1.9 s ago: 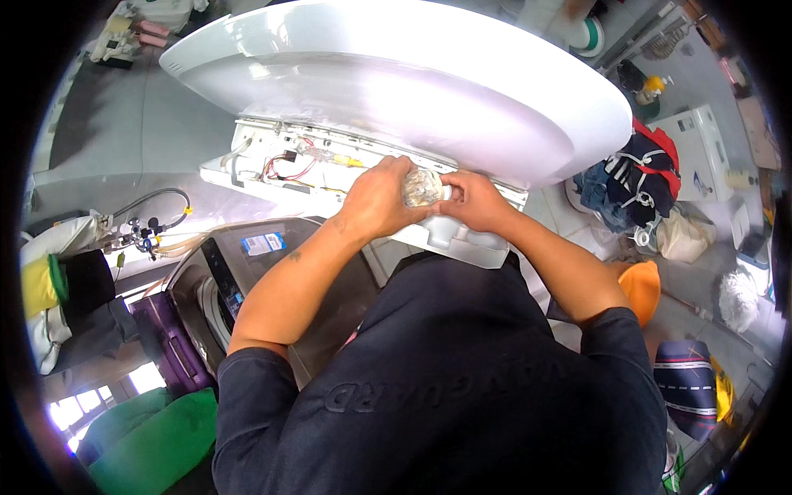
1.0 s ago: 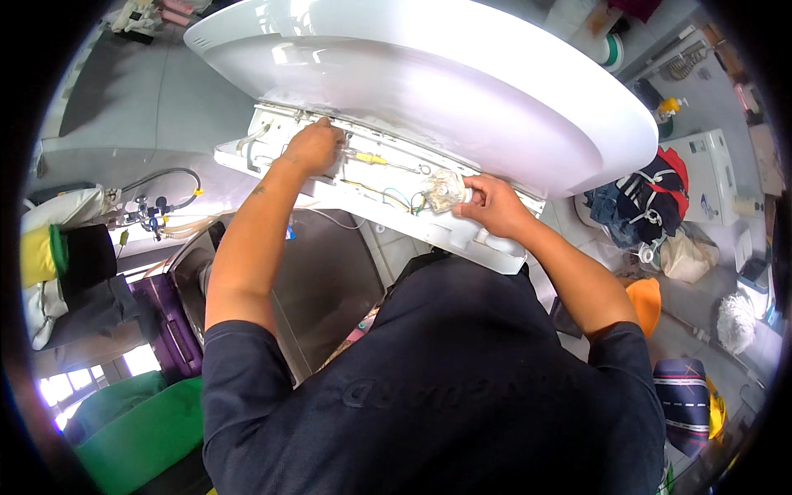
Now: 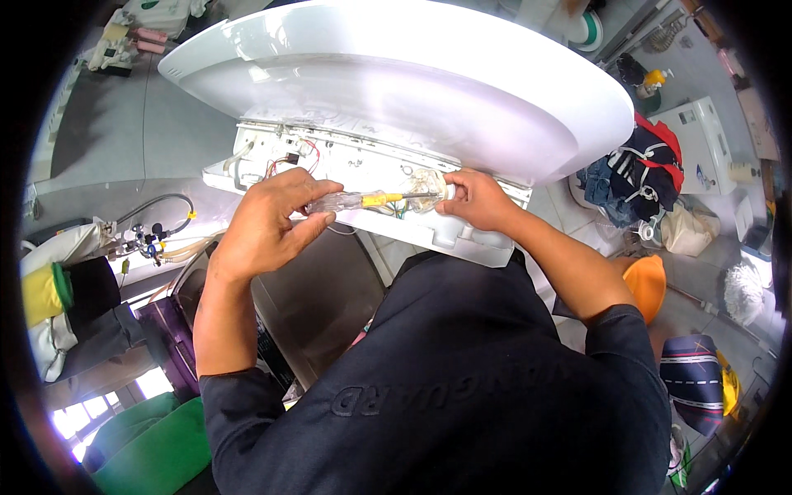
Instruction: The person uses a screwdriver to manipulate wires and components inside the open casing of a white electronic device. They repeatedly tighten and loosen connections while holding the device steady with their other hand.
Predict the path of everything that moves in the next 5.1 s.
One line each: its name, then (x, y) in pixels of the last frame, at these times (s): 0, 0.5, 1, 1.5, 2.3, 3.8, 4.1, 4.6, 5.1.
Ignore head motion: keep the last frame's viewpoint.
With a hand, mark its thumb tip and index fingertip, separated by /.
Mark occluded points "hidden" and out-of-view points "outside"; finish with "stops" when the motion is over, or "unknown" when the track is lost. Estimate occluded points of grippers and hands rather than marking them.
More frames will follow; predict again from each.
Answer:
clear and yellow tester screwdriver: (374, 200) (373, 198) (375, 201) (390, 198) (397, 192) stops
left hand: (324, 221)/(333, 188) (322, 222)/(333, 188) (320, 223)/(335, 189) (336, 218)/(369, 191) (372, 202)/(374, 171) (360, 194)/(360, 185) (362, 194)/(362, 185) (358, 198)/(370, 181) (360, 187)/(348, 172)

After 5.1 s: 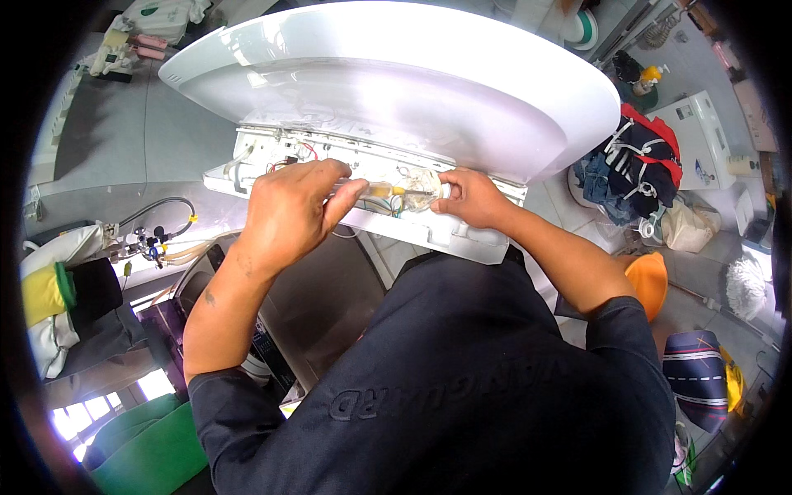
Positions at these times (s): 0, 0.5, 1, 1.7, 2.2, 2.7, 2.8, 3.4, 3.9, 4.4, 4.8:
clear and yellow tester screwdriver: (384, 189) (382, 191) (377, 185) (384, 195) (382, 194) (384, 192) (384, 190) (406, 207) (389, 202) (369, 199) (369, 199)
left hand: (354, 187)/(342, 173) (355, 204)/(358, 180) (351, 200)/(342, 180) (358, 207)/(351, 188) (355, 211)/(355, 186) (358, 199)/(355, 167) (357, 196)/(357, 162) (385, 223)/(384, 197) (354, 212)/(357, 196) (334, 211)/(337, 189) (333, 216)/(342, 193)

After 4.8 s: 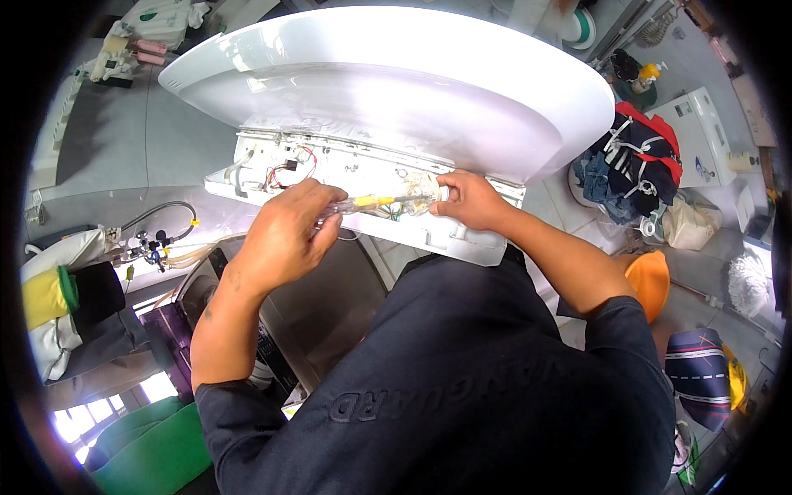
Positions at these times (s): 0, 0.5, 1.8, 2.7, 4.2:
clear and yellow tester screwdriver: (368, 202) (368, 202) (383, 196) (387, 194) (378, 194)
left hand: (332, 219)/(340, 196) (334, 218)/(341, 194) (356, 198)/(356, 164) (367, 197)/(362, 163) (347, 194)/(345, 164)

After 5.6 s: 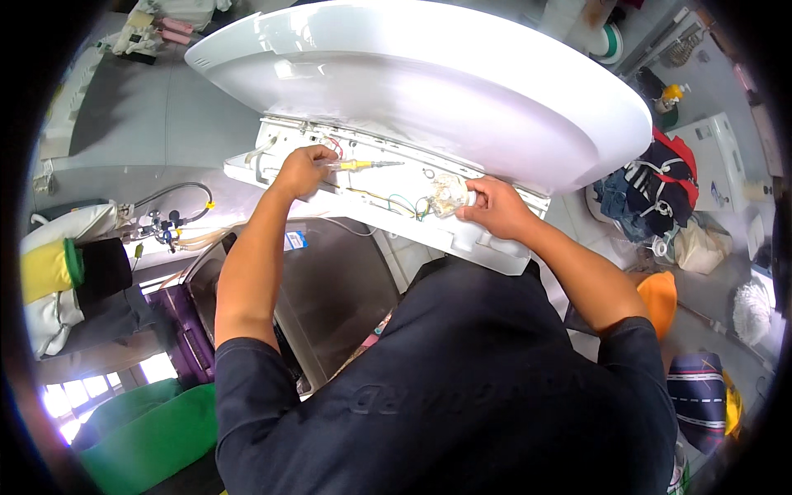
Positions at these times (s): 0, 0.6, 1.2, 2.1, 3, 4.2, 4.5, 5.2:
round white timer mechanism with wires: (453, 194) (449, 195) (450, 194) (459, 197) (474, 205) (470, 200) stops
clear plastic timer cover: (443, 194) (436, 194) (435, 190) (368, 158) (294, 143) (284, 142) stops
left hand: (330, 169)/(335, 158) (431, 212)/(420, 157) (437, 208)/(426, 166) (366, 176)/(361, 137) (291, 153)/(276, 133) (340, 187)/(336, 187) (361, 203)/(357, 202) (362, 201)/(360, 200)
right hand: (459, 216)/(462, 192) (457, 217)/(461, 192) (457, 217)/(458, 192) (468, 219)/(469, 199) (478, 225)/(483, 199) (476, 221)/(476, 184) (478, 219)/(475, 186) (479, 217)/(474, 190)

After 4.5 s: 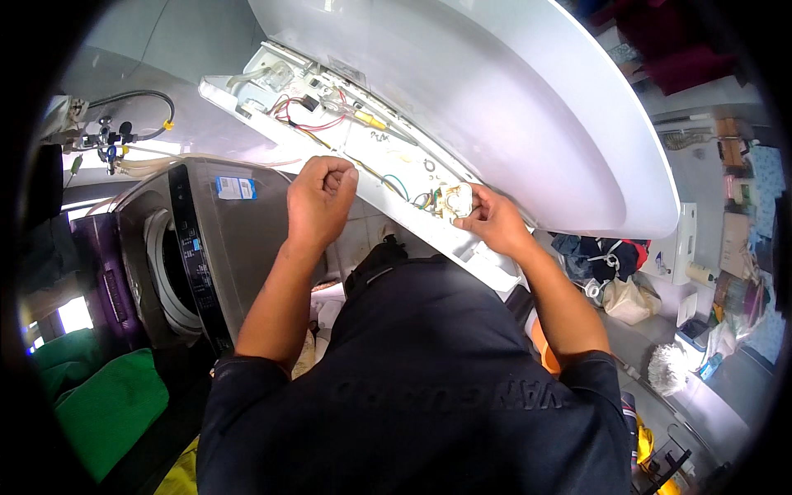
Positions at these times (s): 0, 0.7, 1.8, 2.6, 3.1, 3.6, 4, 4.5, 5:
round white timer mechanism with wires: (455, 200) (457, 198) (458, 198) (453, 199) (461, 202) (471, 196) (472, 200) (478, 209) (481, 212)
left hand: (353, 173)/(347, 171) (354, 171)/(351, 169) (354, 172)/(350, 169) (351, 172)/(347, 171) (353, 174)/(351, 169) (250, 150)/(249, 149) (117, 172)/(119, 167) (78, 159)/(76, 160) (77, 146)/(78, 148)
right hand: (455, 222)/(459, 189) (457, 221)/(457, 193) (457, 221)/(459, 185) (457, 221)/(458, 189) (460, 221)/(465, 183) (469, 220)/(469, 182) (470, 224)/(472, 186) (476, 233)/(480, 193) (478, 236)/(481, 197)

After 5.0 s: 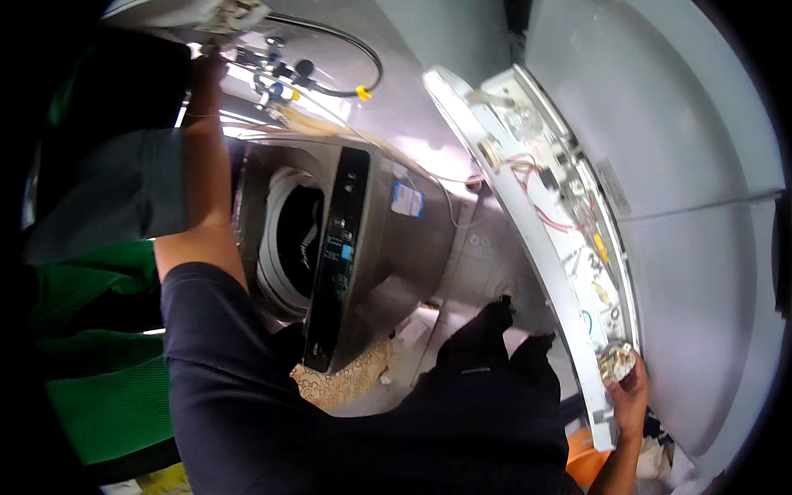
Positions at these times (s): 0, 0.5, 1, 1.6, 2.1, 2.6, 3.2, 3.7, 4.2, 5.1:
round white timer mechanism with wires: (618, 361) (612, 363) (607, 360) (621, 366) (618, 363) (619, 364) (615, 367) (609, 360) (607, 354) (604, 337)
left hand: (219, 47)/(220, 49) (233, 54)/(234, 55) (239, 58)/(241, 59) (211, 60)/(214, 60) (205, 55)/(208, 55) (210, 51)/(213, 50) (210, 63)/(212, 62) (222, 73)/(225, 74) (222, 106)/(226, 108) (515, 267)/(521, 240)
right hand: (604, 382)/(625, 347) (601, 380)/(623, 344) (597, 378)/(618, 345) (607, 384)/(626, 350) (606, 381)/(626, 347) (606, 382)/(624, 351) (603, 383)/(621, 349) (598, 377)/(618, 345) (596, 373)/(615, 339) (596, 356)/(615, 324)

